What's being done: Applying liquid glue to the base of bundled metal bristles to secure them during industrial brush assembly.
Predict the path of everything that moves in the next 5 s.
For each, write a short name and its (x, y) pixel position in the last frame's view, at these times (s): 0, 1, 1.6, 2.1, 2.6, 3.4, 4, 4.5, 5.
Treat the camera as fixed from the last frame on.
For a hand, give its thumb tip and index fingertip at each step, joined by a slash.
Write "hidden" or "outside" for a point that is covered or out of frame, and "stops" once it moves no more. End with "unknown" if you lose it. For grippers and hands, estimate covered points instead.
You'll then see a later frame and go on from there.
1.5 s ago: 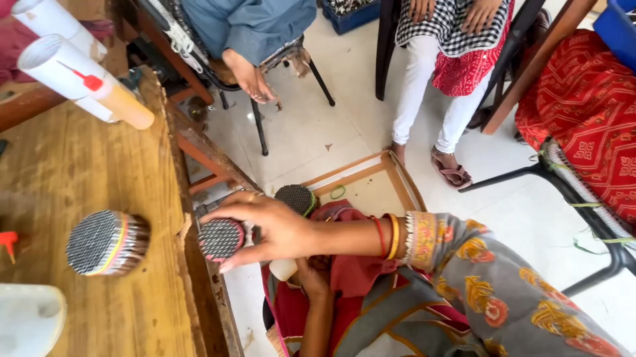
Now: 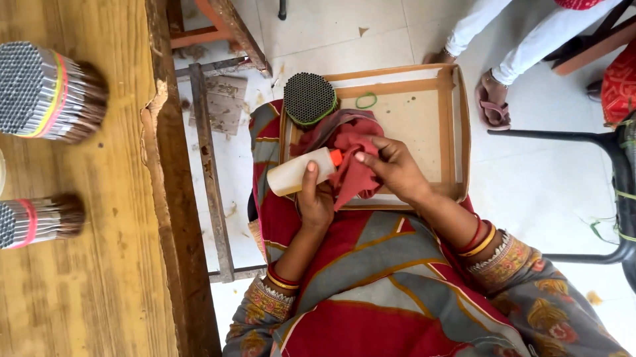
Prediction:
glue bottle with red nozzle: (303, 172) (321, 174) (309, 177) (377, 198) (311, 187) (287, 168) (286, 184) (355, 218) (357, 221)
red cloth rag: (348, 154) (366, 161) (357, 178) (419, 139) stops
large bristle bundle with green band: (310, 100) (310, 100) (310, 100) (310, 100) (306, 121) (459, 156) (435, 162) (430, 164) (436, 162)
left hand: (308, 166)/(321, 157) (327, 169)/(345, 162) (318, 176)/(335, 176) (380, 195)/(396, 205) (312, 182)/(335, 176) (283, 162)/(304, 153) (288, 181)/(306, 165) (380, 216)/(368, 185) (381, 219)/(369, 186)
right hand: (362, 151)/(353, 143) (378, 174)/(387, 185) (386, 191)/(384, 189) (426, 159)/(458, 128) (333, 134)/(358, 78) (361, 218)/(402, 133) (357, 218)/(381, 150) (356, 217)/(378, 159) (356, 212)/(384, 155)

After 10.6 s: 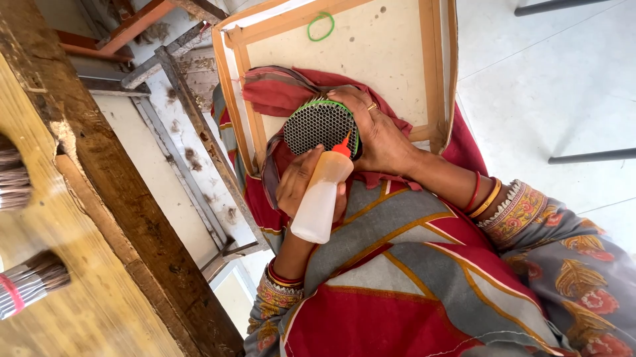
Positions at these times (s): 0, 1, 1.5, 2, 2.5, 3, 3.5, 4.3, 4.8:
glue bottle with red nozzle: (322, 193) (322, 200) (321, 201) (321, 202) (319, 205) (319, 206) (318, 209) (316, 216) (306, 201)
left hand: (344, 178)/(318, 147) (345, 186)/(317, 155) (343, 187)/(316, 157) (343, 189)/(315, 159) (342, 190)/(315, 161) (341, 189)/(314, 165) (342, 194)/(315, 166) (337, 201)/(314, 170) (326, 188)/(306, 159)

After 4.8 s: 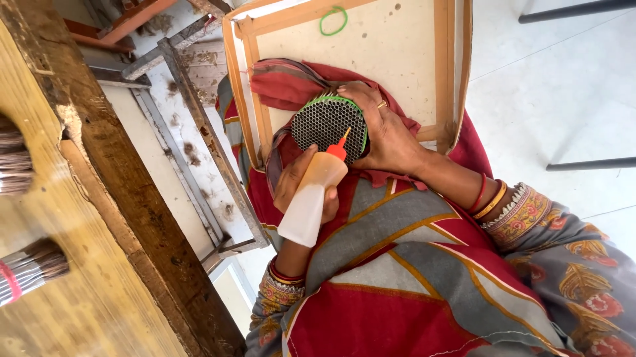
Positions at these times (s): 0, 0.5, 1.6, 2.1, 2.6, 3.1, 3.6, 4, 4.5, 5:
glue bottle with red nozzle: (313, 194) (329, 182) (326, 188) (325, 190) (324, 196) (323, 200) (322, 200) (322, 203) stops
left hand: (335, 182)/(314, 152) (349, 166)/(323, 136) (349, 174)/(322, 141) (347, 177)/(325, 147) (346, 183)/(321, 152) (346, 186)/(321, 155) (346, 188)/(323, 159) (346, 190)/(321, 158) stops

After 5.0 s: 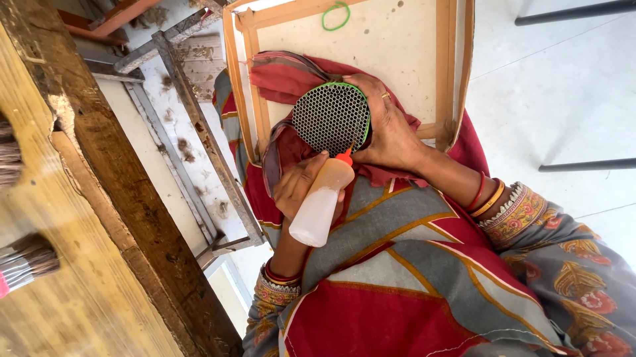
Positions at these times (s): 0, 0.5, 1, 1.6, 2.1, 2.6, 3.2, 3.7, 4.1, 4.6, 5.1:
glue bottle with red nozzle: (322, 198) (321, 201) (321, 203) (322, 204) (320, 209) (326, 202) (323, 166) (326, 170) stops
left hand: (348, 185)/(322, 154) (345, 188)/(320, 155) (346, 189)/(320, 156) (346, 188)/(319, 157) (346, 196)/(320, 161) (350, 186)/(325, 154) (346, 154)/(325, 126) (348, 157)/(322, 124) (349, 159)/(324, 127) (347, 159)/(327, 130) (348, 161)/(328, 135)

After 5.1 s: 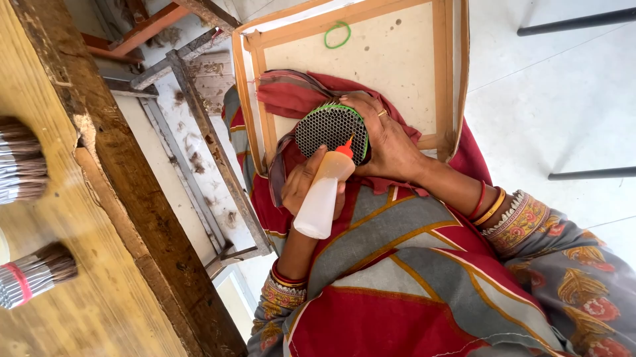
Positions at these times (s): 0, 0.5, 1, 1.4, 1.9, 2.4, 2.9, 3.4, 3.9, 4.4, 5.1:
glue bottle with red nozzle: (324, 191) (325, 197) (323, 200) (322, 202) (323, 203) (321, 204) (321, 206) (318, 208) (319, 210) (318, 211) (315, 215)
left hand: (345, 178)/(325, 153) (345, 185)/(320, 154) (344, 188)/(320, 157) (343, 189)/(319, 158) (344, 191)/(319, 160) (343, 191)/(320, 164) (342, 193)/(318, 164) (340, 195)/(316, 166) (340, 196)/(316, 167) (340, 197)/(315, 168) (338, 204)/(315, 170)

